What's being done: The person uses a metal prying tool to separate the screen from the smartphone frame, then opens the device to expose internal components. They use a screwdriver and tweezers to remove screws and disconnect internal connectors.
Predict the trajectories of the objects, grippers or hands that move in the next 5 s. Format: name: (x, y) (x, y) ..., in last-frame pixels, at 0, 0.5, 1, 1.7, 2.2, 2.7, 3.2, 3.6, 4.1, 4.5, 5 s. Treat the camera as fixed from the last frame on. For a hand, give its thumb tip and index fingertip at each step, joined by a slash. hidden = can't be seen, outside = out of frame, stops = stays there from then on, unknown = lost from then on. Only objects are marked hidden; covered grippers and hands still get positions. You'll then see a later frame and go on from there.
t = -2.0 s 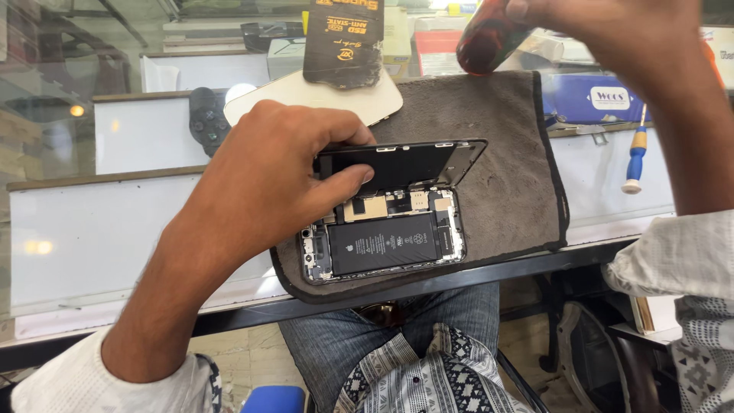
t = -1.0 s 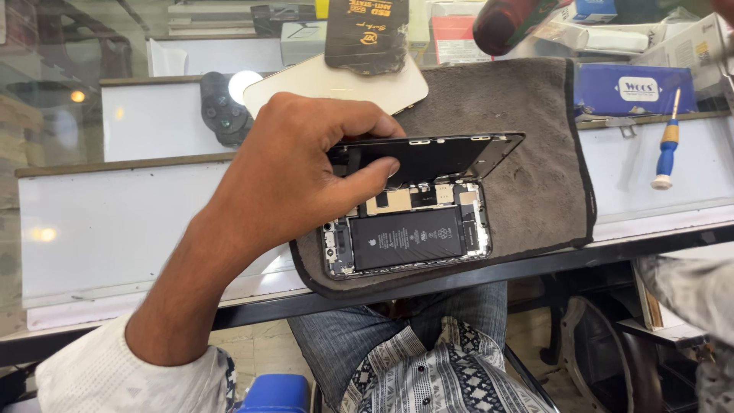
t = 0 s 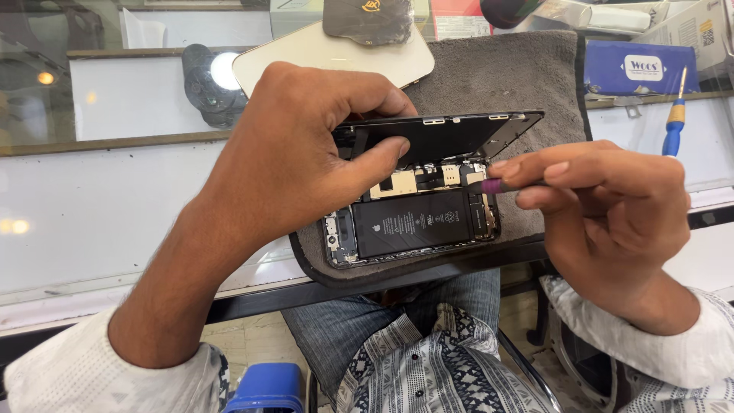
gray screwdriver with purple collar: (533, 182) (537, 180) (538, 168) (522, 181) (514, 194) (508, 190) (462, 185) (459, 181) (459, 182) (460, 182) (467, 185)
right hand: (547, 178)/(578, 164) (552, 178)/(586, 167) (565, 163)/(600, 149) (538, 174)/(566, 160) (519, 190)/(546, 194) (498, 211)/(510, 188) (478, 222)/(463, 183) (508, 199)/(468, 183) (510, 193)/(464, 188) (481, 221)/(459, 184) (507, 203)/(466, 194)

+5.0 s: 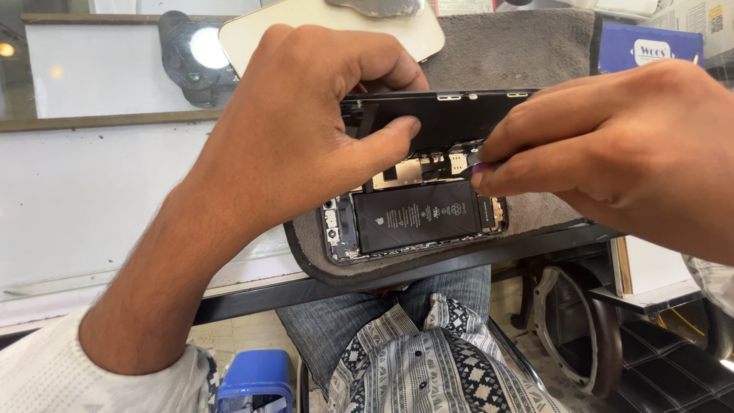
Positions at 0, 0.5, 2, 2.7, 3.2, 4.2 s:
opened smartphone with lifted screen: (417, 184) (420, 186) (425, 185) (430, 174) (432, 164) (435, 150)
gray screwdriver with purple collar: (484, 170) hidden (567, 166) (603, 162) (593, 175) hidden
left hand: (403, 124)/(410, 104) (407, 126)/(414, 101) (411, 127)/(418, 103) (405, 121)/(406, 95) (406, 117)/(404, 91) (396, 118)/(397, 90)
right hand: (526, 189)/(482, 180) (509, 206)/(489, 171) (576, 207)/(531, 193) (600, 163)/(609, 153) (585, 187)/(587, 165) (578, 214)/(511, 163)

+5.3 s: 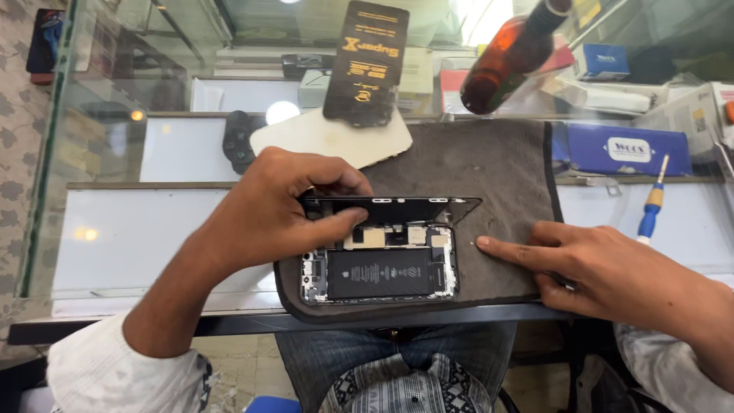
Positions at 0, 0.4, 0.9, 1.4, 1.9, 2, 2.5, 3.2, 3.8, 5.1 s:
gray screwdriver with purple collar: hidden hidden (555, 258) (552, 310) (528, 377) (542, 388) outside (555, 248) (500, 235) (486, 238)
white display drawer with black front edge: (378, 322) (378, 322) (378, 322) (378, 322) (383, 316) (383, 317) (389, 387) (401, 370) stops
left hand: (358, 219)/(362, 203) (358, 211)/(363, 198) (363, 208)/(370, 193) (365, 205)/(372, 189) (364, 202)/(370, 184) (362, 205)/(367, 187) (363, 219)/(370, 201) (358, 207)/(358, 186) (363, 209)/(360, 189) (361, 211)/(360, 196)
right hand: (549, 290)/(487, 243) (548, 284)/(488, 243) (552, 275)/(554, 241) (574, 290)/(561, 267) (517, 336)/(535, 335) (528, 339)/(536, 343) outside (547, 256)/(540, 237) (505, 234)/(528, 218) (478, 244)/(522, 220)

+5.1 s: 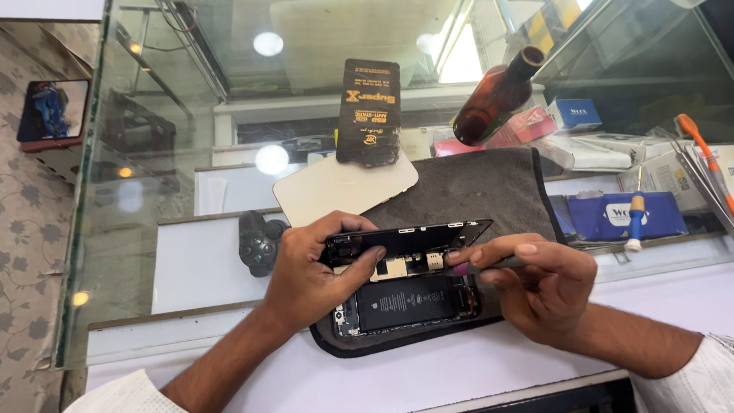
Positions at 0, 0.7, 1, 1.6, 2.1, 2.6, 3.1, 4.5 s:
gray screwdriver with purple collar: (495, 265) (509, 271) (513, 267) (502, 266) (492, 272) (473, 269) (473, 264) (455, 270)
right hand: (489, 273)/(525, 244) (496, 270)/(508, 246) (506, 266)/(542, 251) (493, 268)/(533, 255) (483, 272)/(518, 258) (467, 276)/(502, 267) (471, 273)/(497, 252) (447, 286)/(478, 286)

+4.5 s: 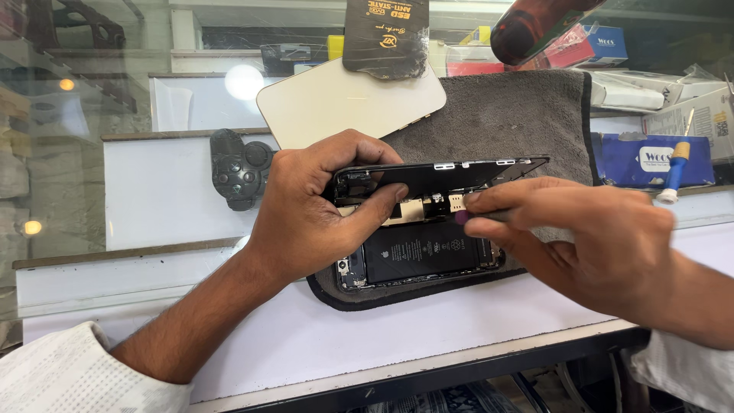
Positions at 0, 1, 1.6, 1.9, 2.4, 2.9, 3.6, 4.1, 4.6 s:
gray screwdriver with purple collar: (487, 216) (449, 216) (445, 214) (449, 212) hidden hidden (453, 212) hidden hidden
right hand: (475, 234)/(514, 235) (511, 246)/(461, 223) (497, 245)/(445, 228) (495, 247)/(456, 218) (524, 235)/(454, 213) (497, 251)/(457, 221) (491, 245)/(464, 206) (497, 241)/(432, 209) (518, 250)/(464, 220)

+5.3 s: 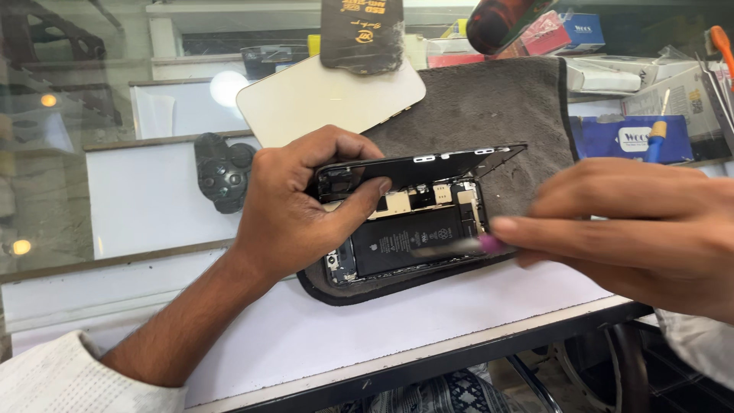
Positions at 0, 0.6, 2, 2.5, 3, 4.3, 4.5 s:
opened smartphone with lifted screen: (404, 215) (420, 211) (423, 207) (414, 213) stops
gray screwdriver with purple collar: (495, 243) (627, 200) (579, 146) stops
metal tweezers: hidden hidden outside hidden hidden (562, 232) (566, 231)
right hand: (542, 260)/(506, 231) (612, 202)/(628, 189) (730, 88)/outside unknown

